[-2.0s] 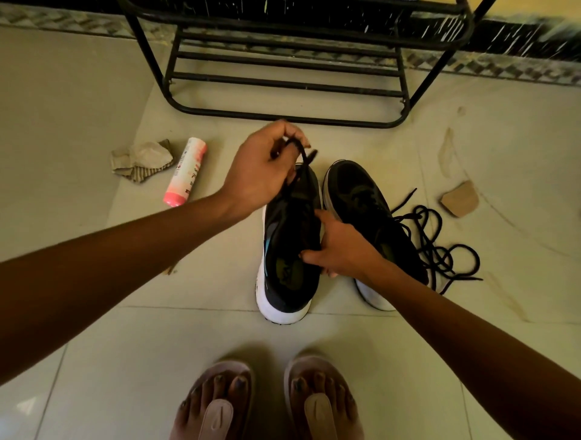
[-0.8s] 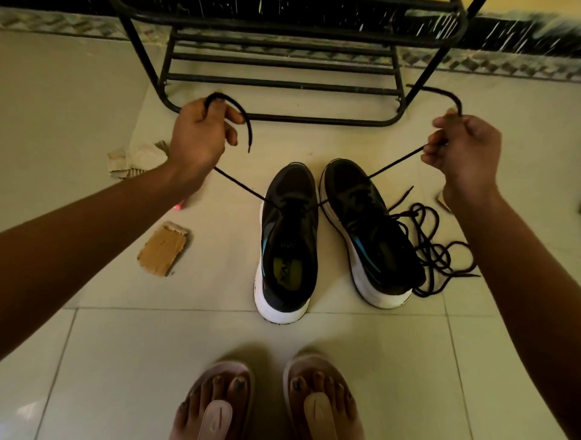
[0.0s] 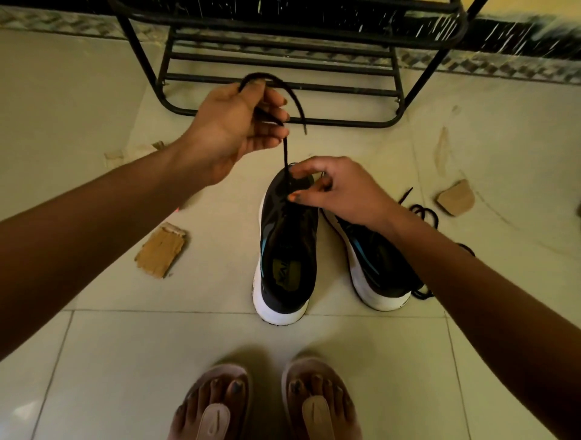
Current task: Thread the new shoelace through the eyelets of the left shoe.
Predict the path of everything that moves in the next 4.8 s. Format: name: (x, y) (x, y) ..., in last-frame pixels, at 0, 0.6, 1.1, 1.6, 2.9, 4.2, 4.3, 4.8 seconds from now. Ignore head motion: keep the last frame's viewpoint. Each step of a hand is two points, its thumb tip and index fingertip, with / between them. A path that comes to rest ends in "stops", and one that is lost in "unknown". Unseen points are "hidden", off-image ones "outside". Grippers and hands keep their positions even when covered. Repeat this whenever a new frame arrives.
black shoelace: (287, 172) (302, 223) (289, 233) (293, 205) (275, 203) (274, 214) (273, 215) (274, 227)
left hand: (259, 80)/(283, 102) (335, 286)/(314, 303) (307, 311)/(296, 321) (302, 194)/(306, 187) (139, 83)/(154, 77) (266, 206)/(275, 204) (264, 206)/(271, 205) (264, 225)/(271, 223)
right hand: (287, 197)/(286, 171) (314, 217)/(306, 212) (311, 203)/(319, 208) (313, 152)/(311, 174) (296, 213)/(292, 199) (274, 230)/(272, 224) (275, 233)/(275, 224) (273, 243)/(272, 229)

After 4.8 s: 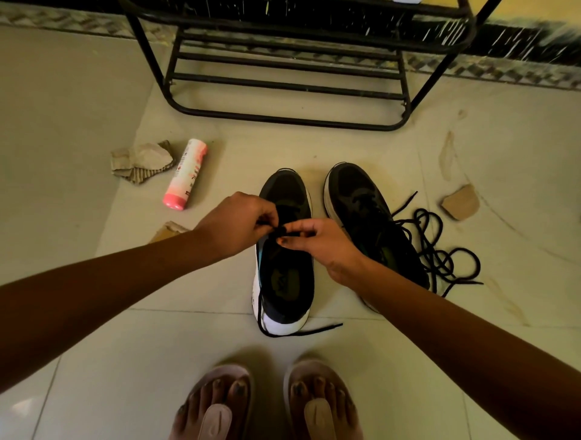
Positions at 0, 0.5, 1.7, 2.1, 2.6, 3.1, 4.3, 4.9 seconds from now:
black shoelace: (279, 229) (281, 230) (301, 216) (321, 224) (302, 233) (300, 259) (308, 256) (284, 248)
left hand: (269, 226)/(277, 224) (275, 227)/(281, 224) (286, 243)/(260, 248) (289, 240)/(268, 251) (285, 236)/(265, 249) (283, 233)/(269, 251) (283, 235)/(289, 227) (270, 234)/(281, 231)
right hand: (278, 244)/(277, 230) (278, 248)/(276, 232) (350, 183)/(338, 184) (485, 149)/(485, 146) (306, 233)/(304, 230) (308, 257)/(300, 266) (318, 261)/(313, 262) (285, 272)/(273, 245)

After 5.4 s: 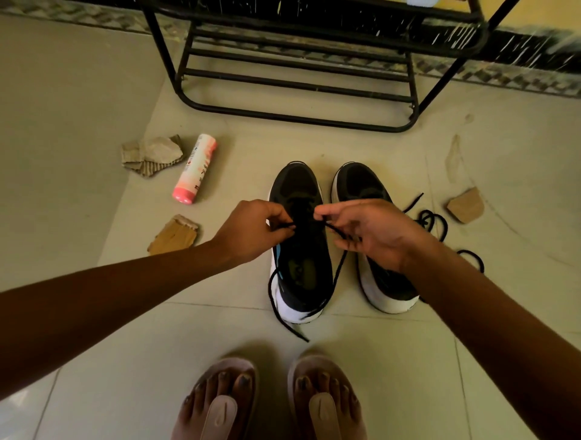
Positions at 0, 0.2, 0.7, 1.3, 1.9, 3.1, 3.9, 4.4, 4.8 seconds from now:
black shoelace: (309, 225) (316, 227) (328, 200) (326, 214) (324, 212) (323, 226) (316, 228) (315, 228) (315, 233)
left hand: (291, 232)/(291, 228) (293, 236)/(297, 231) (294, 245)/(300, 249) (309, 242)/(306, 238) (322, 219)/(320, 213) (304, 239)/(311, 218) (307, 227)/(309, 223) (308, 228)/(308, 225) (300, 232)/(301, 229)
right hand: (332, 223)/(310, 212) (341, 202)/(321, 198) (466, 104)/(458, 86) (334, 205)/(338, 170) (331, 194)/(333, 179) (326, 228)/(320, 227) (320, 226)/(315, 224) (321, 227)/(312, 226) (306, 253)/(324, 220)

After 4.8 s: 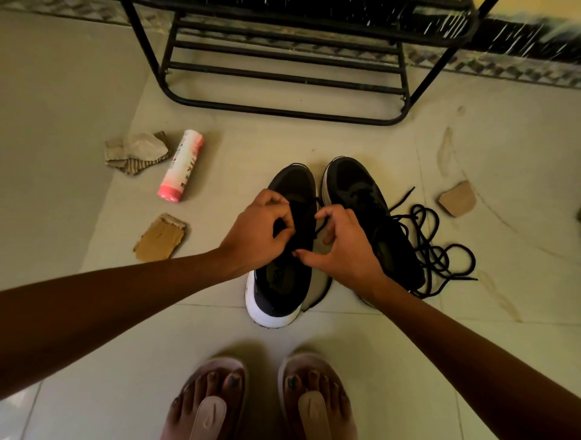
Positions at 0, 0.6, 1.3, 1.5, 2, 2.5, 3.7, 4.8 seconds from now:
black shoelace: (304, 230) (284, 250) (296, 232) (295, 232) (293, 239) (283, 230) (269, 189) (274, 215)
left hand: (289, 229)/(290, 227) (279, 320)/(277, 324) (297, 242)/(291, 214) (293, 233)/(290, 223) (286, 244)/(289, 247) (271, 237)/(281, 235) (189, 96)/(207, 81) (272, 235)/(265, 234)
right hand: (295, 250)/(313, 216) (300, 242)/(320, 234) (302, 247)/(315, 242) (304, 247)/(316, 242) (307, 242)/(319, 242) (294, 243)/(306, 226) (296, 244)/(317, 249) (297, 245)/(317, 248)

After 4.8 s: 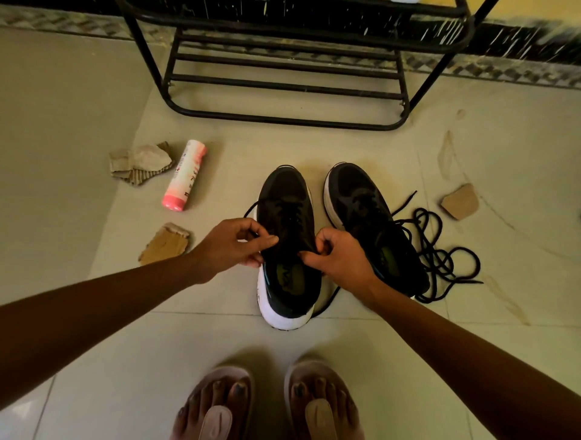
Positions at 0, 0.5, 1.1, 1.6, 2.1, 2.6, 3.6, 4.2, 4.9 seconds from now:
black shoelace: (277, 222) (279, 219) (275, 219) (278, 225) (285, 232) (287, 234) (288, 235) (298, 240) (305, 234)
left hand: (275, 242)/(269, 241) (268, 232)/(273, 218) (268, 222)/(272, 221) (269, 227)/(273, 228) (279, 235)/(282, 231) (280, 231)/(284, 228) (285, 238)/(281, 234) (291, 258)/(265, 212) (296, 250)/(289, 231)
right hand: (300, 251)/(321, 254) (300, 252)/(321, 254) (293, 250)/(305, 231) (274, 239)/(278, 237) (277, 247)/(280, 239) (276, 248)/(281, 241) (285, 249)/(284, 239) (304, 245)/(299, 244) (323, 233)/(317, 230)

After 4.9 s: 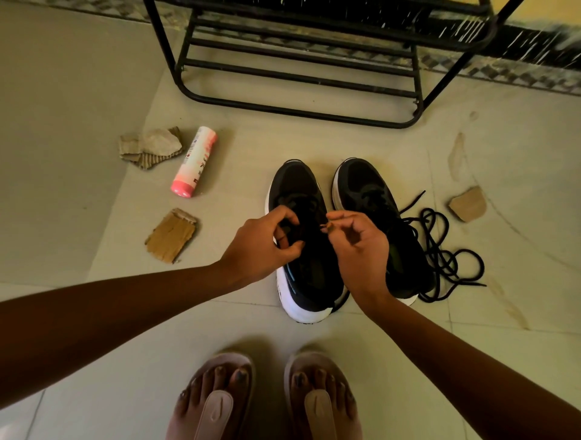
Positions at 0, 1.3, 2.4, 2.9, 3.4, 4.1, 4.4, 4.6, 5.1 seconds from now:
black sneaker with white sole: (302, 240) (302, 240) (306, 238) (300, 230) stops
black shoelace: (314, 226) (323, 251) (323, 184) (322, 186) (316, 195) (315, 200) (316, 202) (315, 204) (312, 206)
left hand: (303, 242)/(297, 222) (304, 242)/(307, 214) (303, 172)/(308, 174) (280, 161)/(286, 162) (297, 212)/(297, 206) (296, 235)/(297, 219) (305, 233)/(296, 222) (306, 221)/(306, 219) (307, 222)/(307, 212)
right hand: (332, 227)/(326, 223) (335, 260)/(330, 237) (366, 202)/(366, 208) (351, 241)/(354, 232) (325, 213)/(336, 200) (316, 215)/(322, 202) (320, 212)/(323, 195) (323, 208)/(326, 191) (315, 212)/(316, 192)

